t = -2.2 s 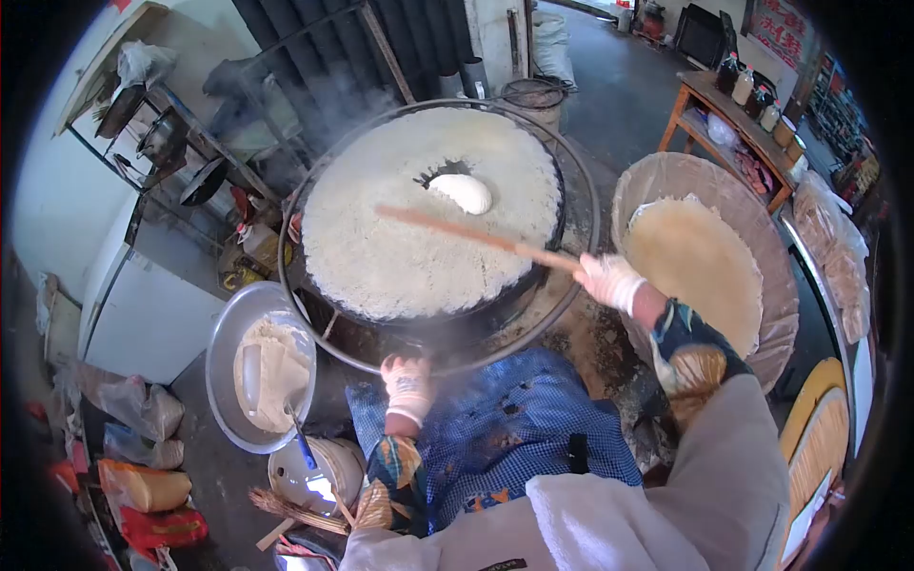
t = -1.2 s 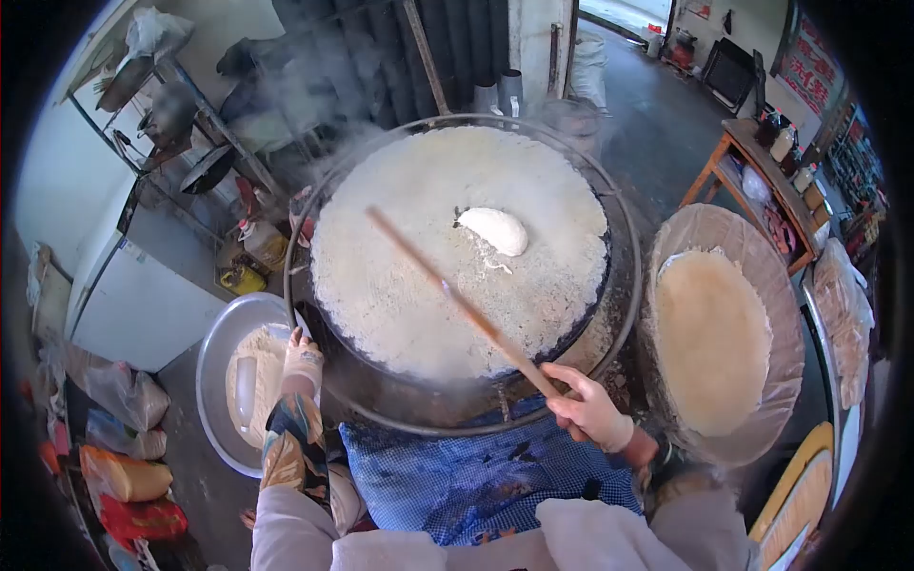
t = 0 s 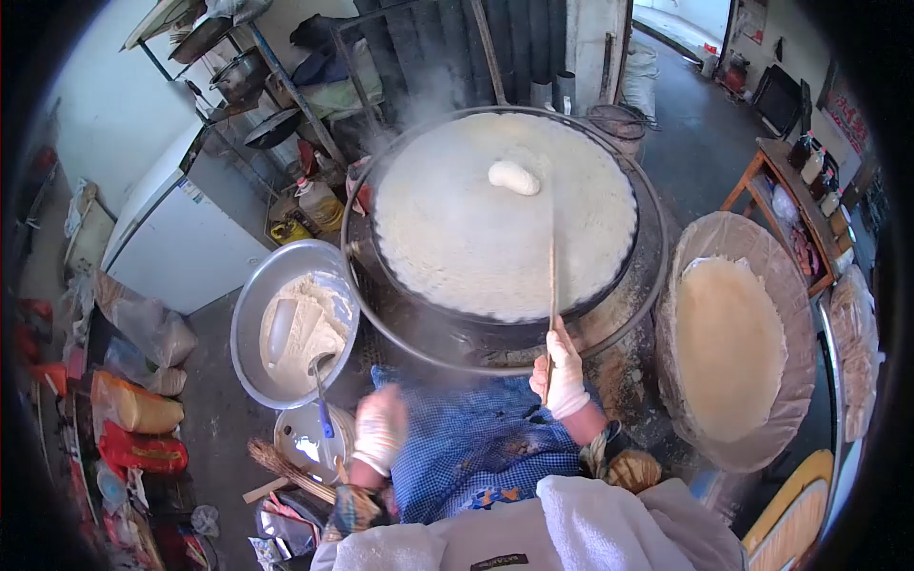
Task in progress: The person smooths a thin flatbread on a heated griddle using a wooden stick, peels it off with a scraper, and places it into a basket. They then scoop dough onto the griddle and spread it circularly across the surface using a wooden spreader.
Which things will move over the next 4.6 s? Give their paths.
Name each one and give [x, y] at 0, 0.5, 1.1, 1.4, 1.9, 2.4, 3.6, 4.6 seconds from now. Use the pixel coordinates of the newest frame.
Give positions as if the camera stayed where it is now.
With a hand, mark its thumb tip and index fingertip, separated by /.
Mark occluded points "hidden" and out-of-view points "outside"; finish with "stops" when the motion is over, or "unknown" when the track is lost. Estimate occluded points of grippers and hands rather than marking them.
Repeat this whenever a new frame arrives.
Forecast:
light wooden spreading stick: [553, 285] [498, 292] [544, 301] [552, 331] [599, 274] [559, 281] [489, 263] [526, 266]
metal ladle with blue handle: [320, 391] [316, 384] [379, 292] [496, 253] [492, 255] [331, 342] [319, 374] [319, 374]
lump of white dough: [514, 177] [471, 181] [489, 219] [531, 221] [496, 205] [328, 300] hidden hidden
left hand: [405, 409]/[400, 395] [333, 416]/[318, 404] [398, 352]/[377, 327] [495, 326]/[478, 292] [469, 284]/[482, 292] [320, 384]/[330, 389] [375, 332]/[374, 297] [373, 335]/[366, 300]
right hand: [554, 335]/[554, 318] [503, 338]/[505, 322] [545, 372]/[544, 351] [562, 414]/[558, 395] [603, 359]/[599, 340] [633, 345]/[616, 339] [526, 338]/[527, 315] [552, 341]/[554, 316]

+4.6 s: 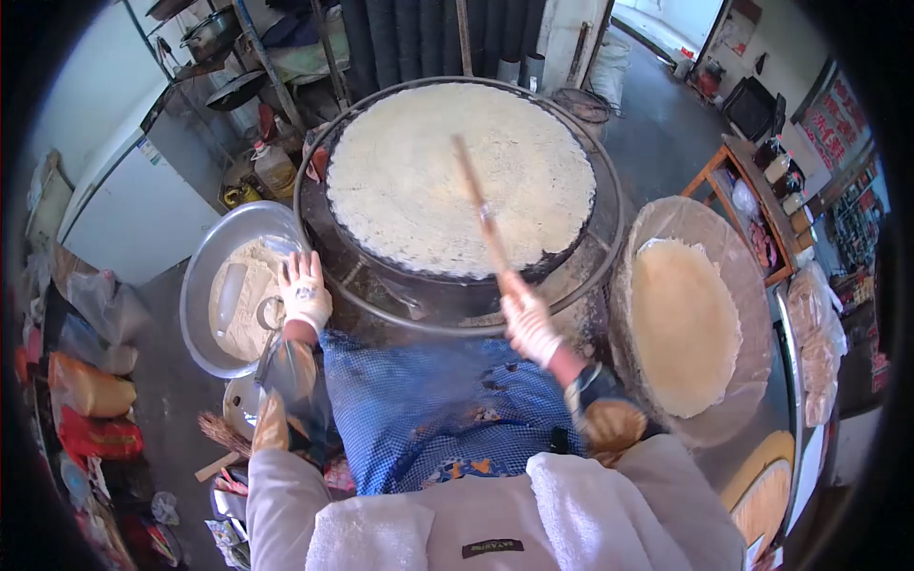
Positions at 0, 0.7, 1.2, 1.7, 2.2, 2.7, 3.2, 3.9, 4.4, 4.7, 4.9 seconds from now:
light wooden spreading stick: [484, 221] [456, 261] [490, 257] [447, 249] [452, 261] [481, 244] [543, 200] [544, 196] [310, 393] [297, 442] [260, 417]
left hand: [324, 292]/[318, 254] [465, 366]/[470, 338] [362, 316]/[367, 284] [475, 346]/[466, 334] [464, 347]/[461, 332] [492, 350]/[486, 327] [390, 328]/[390, 322] [331, 289]/[330, 285] [485, 356]/[480, 359] [395, 376]/[392, 375] [360, 390]/[356, 388]
right hand: [509, 298]/[510, 274] [498, 346]/[497, 318] [538, 313]/[525, 326] [518, 311]/[511, 290] [525, 327]/[526, 312] [513, 316]/[510, 290] [590, 266]/[590, 256] [584, 274]/[588, 248] [421, 432]/[416, 438] [329, 429]/[336, 451] [274, 421]/[291, 445]

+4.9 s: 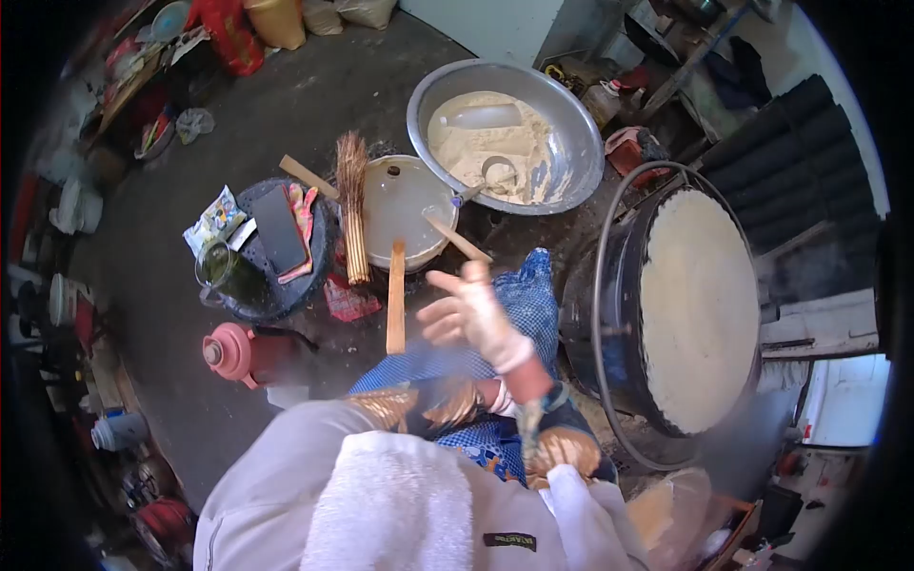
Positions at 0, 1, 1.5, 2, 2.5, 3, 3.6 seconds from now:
darker flat wooden stick: [396, 297] [640, 325] [662, 456] [665, 344] [610, 335] [661, 430] [628, 344]
left hand: [500, 318]/[498, 312] [609, 413]/[637, 380] [672, 456]/[705, 438] [679, 334]/[704, 303] [626, 340]/[662, 282] [673, 424]/[701, 402] [641, 346]/[675, 296]
right hand: [472, 264]/[432, 285] [601, 462]/[595, 464] [615, 525]/[615, 511] [660, 426]/[658, 407] [591, 452]/[606, 431] [621, 497]/[620, 482] [596, 454]/[611, 436]

